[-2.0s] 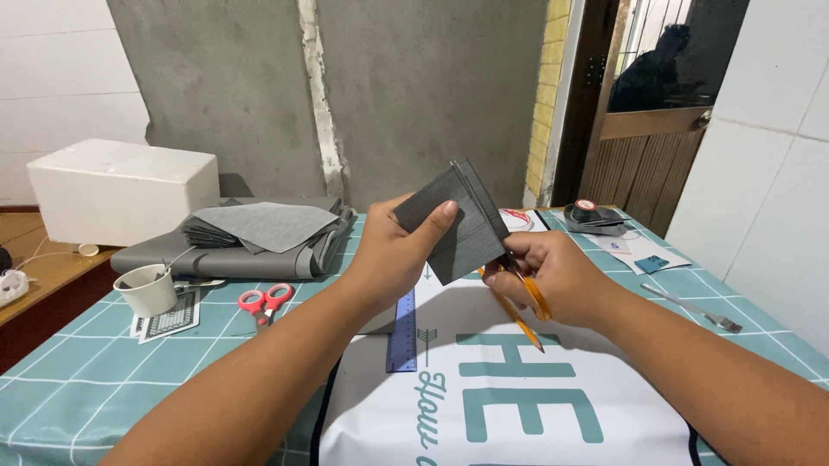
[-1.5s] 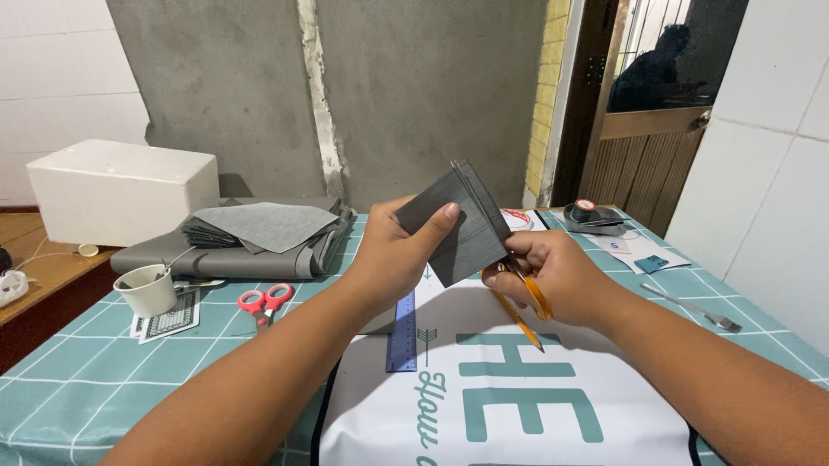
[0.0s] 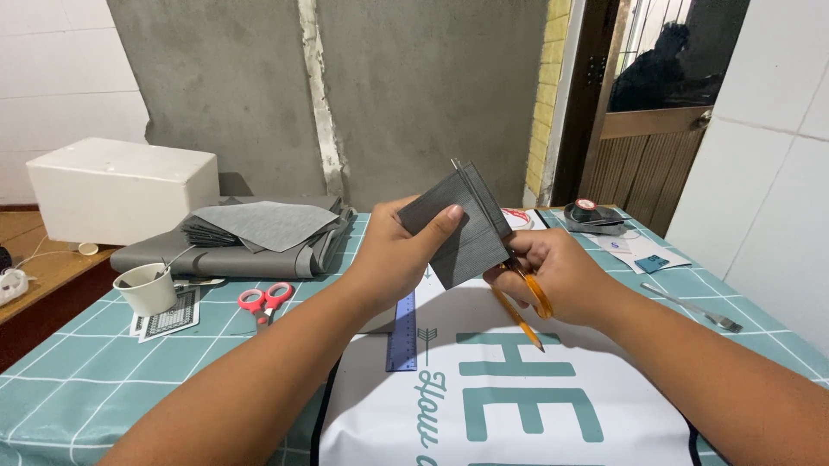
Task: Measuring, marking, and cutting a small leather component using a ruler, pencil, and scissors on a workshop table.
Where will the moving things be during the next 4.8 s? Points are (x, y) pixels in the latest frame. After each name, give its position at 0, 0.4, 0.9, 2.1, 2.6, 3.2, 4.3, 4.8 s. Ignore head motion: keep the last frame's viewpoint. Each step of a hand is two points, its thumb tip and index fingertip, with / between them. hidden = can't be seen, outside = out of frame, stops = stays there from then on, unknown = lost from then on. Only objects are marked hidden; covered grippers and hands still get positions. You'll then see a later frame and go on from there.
left hand: (451, 213)/(457, 225) (454, 213)/(458, 231) (453, 214)/(458, 226) (456, 212)/(463, 230) (454, 199)/(473, 192) (457, 203)/(474, 197) (463, 206)/(478, 204) (462, 206)/(477, 203)

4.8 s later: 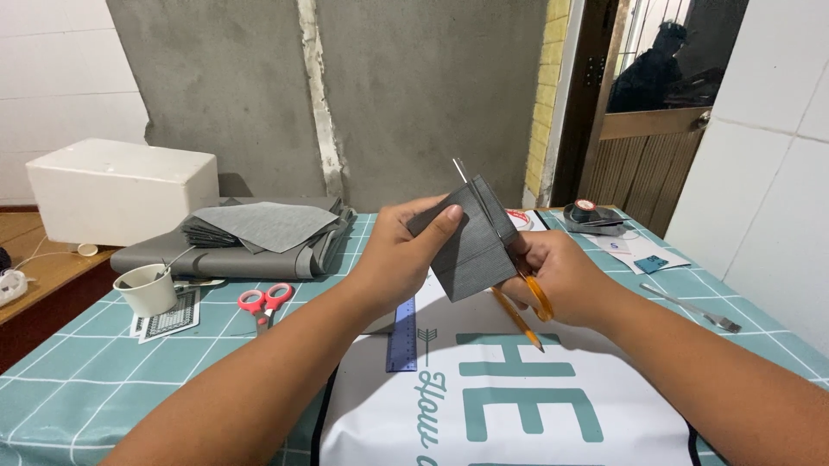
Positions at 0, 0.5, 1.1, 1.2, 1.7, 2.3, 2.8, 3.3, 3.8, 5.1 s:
gray leather piece with pencil marks: (462, 242) (462, 243) (463, 247) (463, 246) (465, 248) (465, 249) (412, 211) (431, 214) (436, 211) (477, 228)
orange-handled scissors: (519, 265) (518, 265) (519, 266) (519, 266) (520, 265) (517, 263) (525, 246) (524, 289) stops
narrow gray leather strip: hidden hidden (503, 216) (503, 216) (503, 216) (503, 216) (503, 216) (503, 216) (522, 377) (563, 285)
left hand: (463, 206)/(477, 204) (464, 208)/(479, 206) (463, 211)/(475, 207) (463, 211)/(474, 207) (465, 211)/(478, 206) (466, 213)/(478, 208) (396, 188)/(405, 188) (405, 194)/(408, 190) (408, 203)/(406, 198) (444, 217)/(457, 220)
right hand: (494, 288)/(480, 269) (491, 287)/(477, 270) (487, 286)/(480, 272) (487, 285)/(480, 271) (487, 284)/(493, 280) (489, 286)/(487, 276) (514, 271)/(531, 267) (511, 281)/(525, 274) (541, 393)/(543, 362) (520, 235)/(517, 234)

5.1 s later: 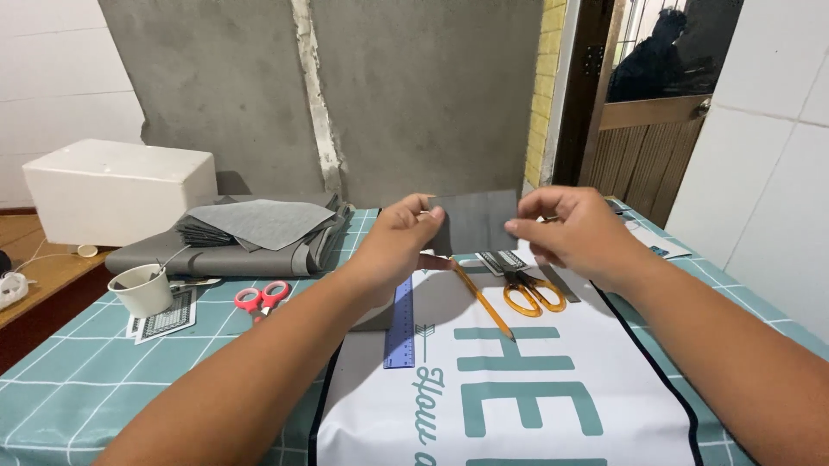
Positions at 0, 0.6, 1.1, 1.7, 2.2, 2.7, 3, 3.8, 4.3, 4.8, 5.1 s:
gray leather piece with pencil marks: (474, 223) (411, 186) (332, 175) (369, 175) (473, 230) (465, 222) (467, 225) (468, 226) (470, 206) (470, 218) (473, 221)
plain gray leather rectangle: (370, 313) (370, 313) (370, 313) (374, 246) (473, 229) (466, 221) (469, 224) (469, 226) (471, 208) (472, 219) (474, 222)
left hand: (440, 213)/(454, 215) (385, 187)/(394, 184) (334, 171)/(329, 163) (356, 172)/(373, 155) (460, 225)/(483, 216) (448, 213)/(473, 209) (455, 219)/(478, 214) (452, 222)/(471, 222) (429, 215)/(434, 211) (434, 216)/(438, 214) (435, 210)/(444, 212)
right hand: (517, 229)/(515, 228) (489, 208)/(494, 197) (359, 323)/(371, 273) (391, 287)/(385, 212) (479, 263)/(501, 136) (485, 210)/(492, 217) (486, 214)/(489, 214) (494, 209)/(490, 209) (513, 204)/(508, 200) (505, 206)/(500, 202) (503, 205)/(503, 201)

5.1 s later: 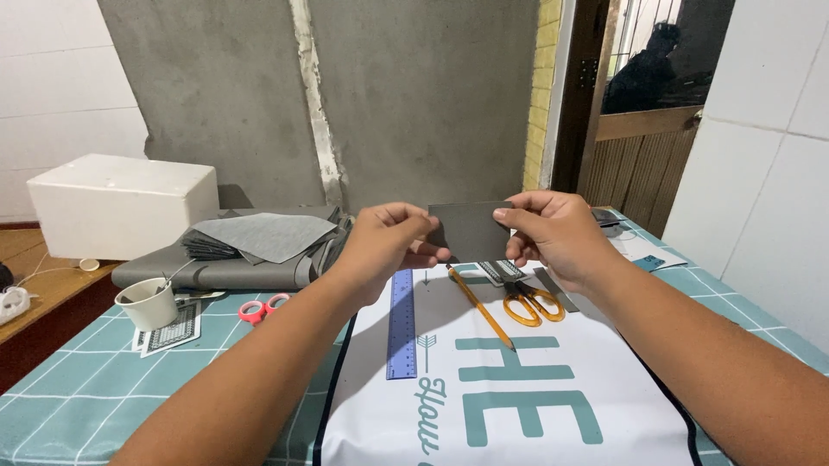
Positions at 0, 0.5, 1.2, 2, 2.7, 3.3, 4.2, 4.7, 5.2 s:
gray leather piece with pencil marks: (469, 232) (467, 226) (464, 247) (431, 211) (472, 217) (468, 226) (472, 238) (481, 244) (475, 244)
plain gray leather rectangle: (469, 233) (467, 226) (464, 247) (431, 211) (472, 217) (468, 226) (472, 238) (481, 244) (475, 244)
left hand: (432, 221)/(441, 223) (427, 208)/(437, 211) (422, 212)/(437, 229) (407, 209)/(412, 207) (445, 224)/(449, 220) (447, 236)/(454, 200) (453, 246)/(456, 206) (461, 268)/(464, 220) (457, 264)/(460, 215)
right hand: (498, 216)/(498, 212) (500, 210)/(497, 207) (495, 237)/(492, 232) (491, 300)/(504, 304) (494, 210)/(499, 218) (493, 215)/(497, 222) (499, 212)/(500, 216) (504, 213)/(507, 213) (500, 217)/(500, 219)

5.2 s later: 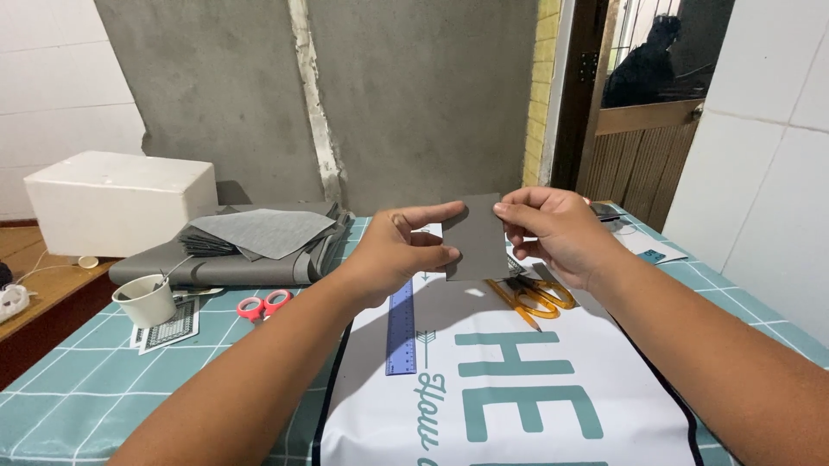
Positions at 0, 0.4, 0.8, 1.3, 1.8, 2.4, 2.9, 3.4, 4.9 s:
gray leather piece with pencil marks: (474, 238) (473, 237) (468, 237) (466, 266) (473, 222) (469, 264) (467, 259) (471, 244) (465, 296)
plain gray leather rectangle: (474, 238) (473, 237) (468, 237) (466, 266) (473, 222) (469, 264) (467, 259) (471, 244) (465, 296)
left hand: (457, 259)/(459, 210) (453, 256)/(454, 204) (445, 251)/(432, 207) (447, 266)/(448, 216) (437, 232)/(430, 195) (432, 269)/(439, 238) (430, 263)/(432, 236) (430, 247)/(429, 218) (435, 300)/(419, 267)
right hand: (499, 212)/(500, 214) (499, 222)/(500, 224) (499, 226)/(499, 226) (492, 249)/(486, 248) (508, 216)/(505, 215) (501, 255)/(502, 258) (502, 258)/(502, 259) (505, 243)/(503, 241) (492, 296)/(492, 288)

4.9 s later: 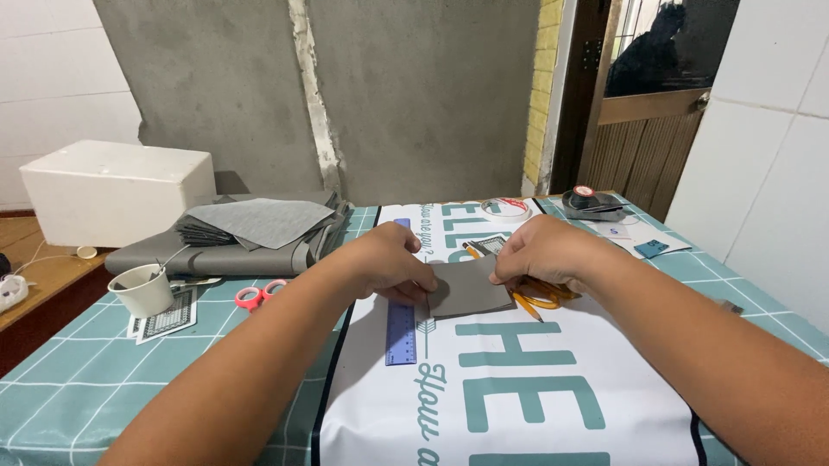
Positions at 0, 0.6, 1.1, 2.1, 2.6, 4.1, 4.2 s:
left hand: (435, 292)/(419, 258) (431, 299)/(417, 259) (431, 298)/(417, 261) (432, 300)/(429, 269) (432, 299)/(447, 292) (431, 288)/(446, 285) (435, 273)/(445, 270)
right hand: (494, 288)/(494, 280) (494, 298)/(492, 291) (495, 296)/(493, 288) (499, 290)/(495, 288) (500, 301)/(490, 300) (528, 236)/(533, 239) (541, 233)/(551, 237)

